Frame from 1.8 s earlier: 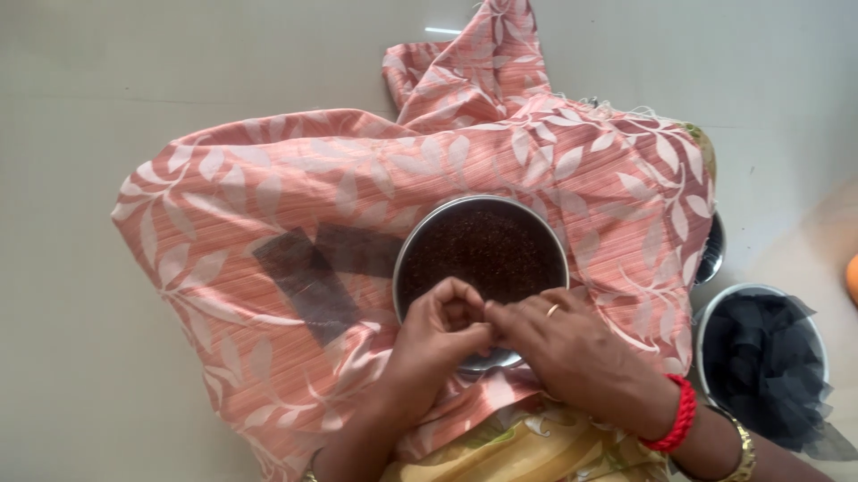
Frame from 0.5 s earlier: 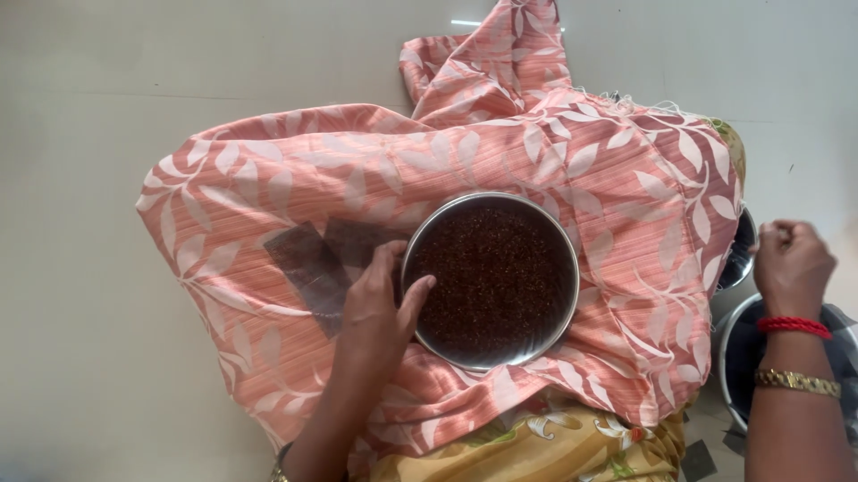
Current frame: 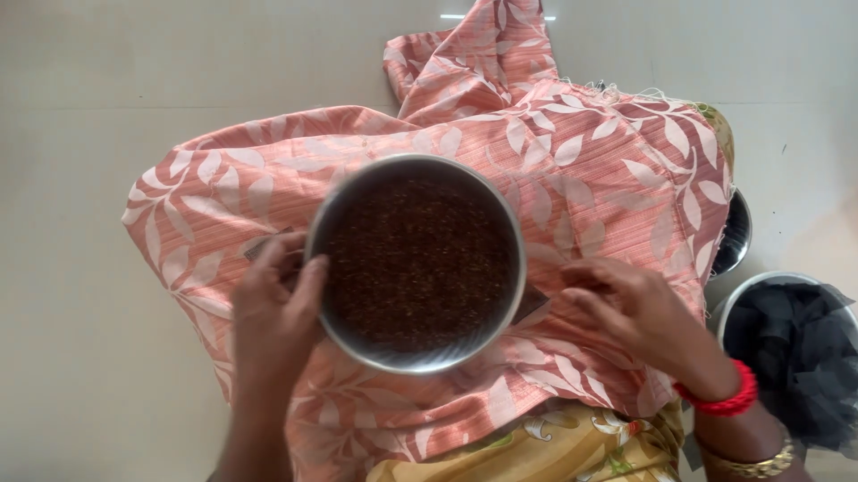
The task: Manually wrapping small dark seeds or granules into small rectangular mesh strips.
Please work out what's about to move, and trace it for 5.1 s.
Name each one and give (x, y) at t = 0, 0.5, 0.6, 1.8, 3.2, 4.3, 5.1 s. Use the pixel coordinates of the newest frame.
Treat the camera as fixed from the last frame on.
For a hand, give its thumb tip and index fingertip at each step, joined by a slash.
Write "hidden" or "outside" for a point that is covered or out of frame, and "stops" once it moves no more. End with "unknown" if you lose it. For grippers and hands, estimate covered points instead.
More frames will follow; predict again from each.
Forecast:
steel bowl of dark seeds: (414, 264) (417, 293) (445, 293) (490, 290) stops
small dark mesh wrapper: (531, 303) (541, 284) (564, 257) (467, 302) (491, 316) (491, 317) (499, 312)
left hand: (319, 259)/(324, 244) (319, 276)/(324, 261) (352, 273)/(359, 260) (445, 297)/(450, 290) (471, 307)/(488, 299) (476, 312)/(495, 306) (481, 320)/(491, 310)
right hand: (572, 293)/(564, 273) (549, 296)/(541, 280) (583, 276)/(572, 262) (500, 325)/(489, 301) (539, 305)/(527, 283) (510, 327)/(508, 313) (521, 320)/(515, 293)

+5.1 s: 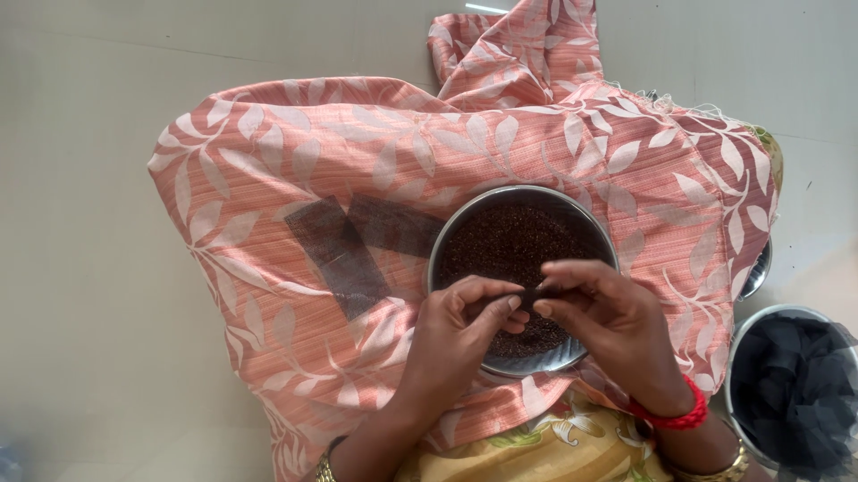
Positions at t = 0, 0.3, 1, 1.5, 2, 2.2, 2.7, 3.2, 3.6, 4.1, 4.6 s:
small dark mesh wrapper: (531, 296) (532, 307) (528, 300) (541, 304) (536, 309) (532, 306) (533, 305) (530, 308) (537, 311) (534, 309) (551, 313)
left hand: (511, 302)/(521, 294) (520, 310)/(529, 301) (528, 309)/(527, 288) (527, 311)/(521, 293) (526, 312)/(532, 300) (523, 310)/(524, 302) (523, 307)/(525, 299) (524, 314)/(518, 305) (530, 316)/(523, 308) (527, 313)/(516, 306) (548, 332)/(534, 329)
right hand: (549, 306)/(548, 279) (553, 315)/(540, 302) (548, 312)/(535, 298) (558, 310)/(542, 299) (552, 313)/(535, 302) (536, 319)/(526, 305) (549, 318)/(543, 308) (546, 322)/(543, 307) (548, 319)/(543, 305) (552, 316)/(549, 277) (564, 308)/(573, 347)

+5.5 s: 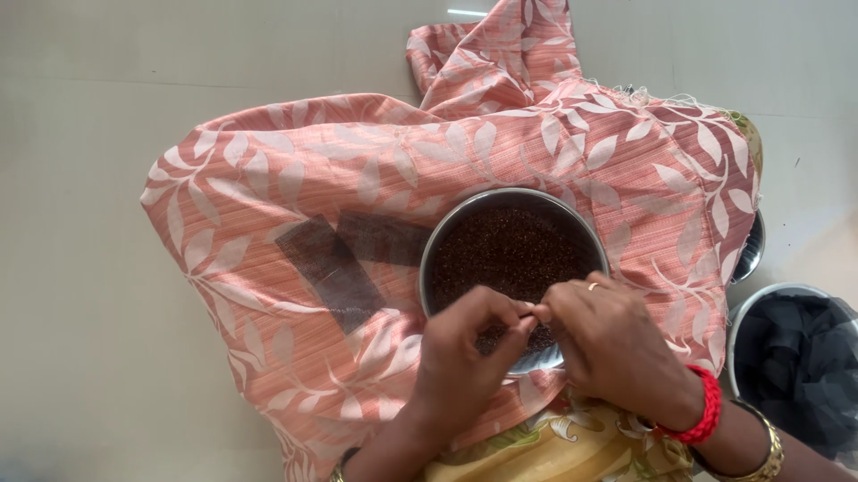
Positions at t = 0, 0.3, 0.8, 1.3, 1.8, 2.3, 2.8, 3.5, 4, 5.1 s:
small dark mesh wrapper: (531, 313) (534, 317) (537, 330) (550, 331) (756, 243) hidden hidden hidden hidden hidden
small stack of black mesh strips: hidden hidden hidden hidden hidden (757, 327) (800, 329) (588, 255) (521, 260) (521, 260)
left hand: (528, 328)/(513, 323) (532, 330)/(516, 325) (530, 333)/(510, 321) (539, 371)/(543, 355) (482, 309)/(489, 299) (474, 305)/(478, 300) (468, 304)/(475, 298) (460, 299)/(463, 292) (454, 303)/(459, 290) (442, 308)/(450, 298)
right hand: (542, 327)/(552, 319) (546, 316)/(538, 303) (541, 368)/(551, 331) (573, 330)/(572, 352) (767, 236)/(761, 238) (735, 345)/(770, 305) (813, 326)/(812, 318) (608, 260)/(592, 236) (828, 267)/(850, 259) (832, 369)/(830, 377)

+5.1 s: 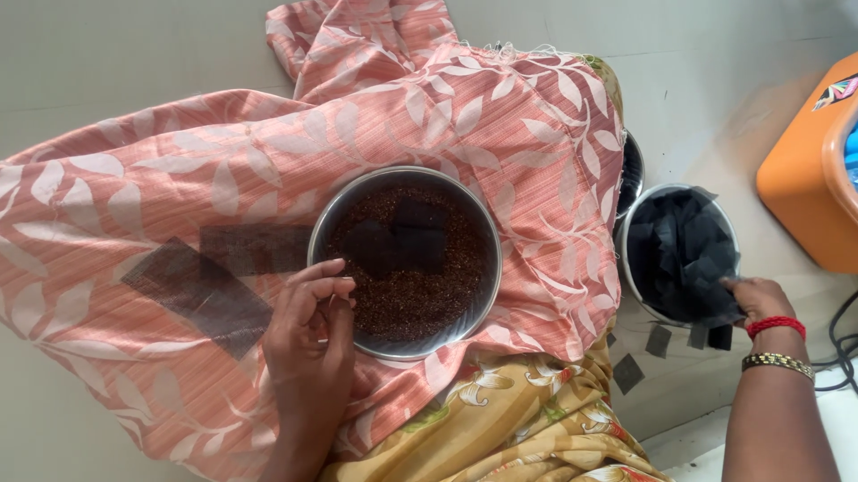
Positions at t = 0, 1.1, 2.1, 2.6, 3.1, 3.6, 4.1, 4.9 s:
few black mesh squares: (627, 374) (631, 370) hidden hidden (643, 295) (437, 285) (439, 268) (439, 268)
left hand: (343, 299)/(349, 288) (350, 296)/(355, 283) (348, 296)/(354, 283) (348, 293)/(354, 283) (374, 289)/(379, 274) (405, 266)/(426, 255) (389, 270)/(394, 249) (386, 276)/(390, 259)
right hand: (724, 281)/(723, 288) (642, 384)/(650, 371) (599, 347)/(599, 320) (588, 349)/(588, 330) (658, 298)/(647, 293) (467, 303)/(447, 263) (623, 283)/(620, 275) (598, 320)/(597, 293)

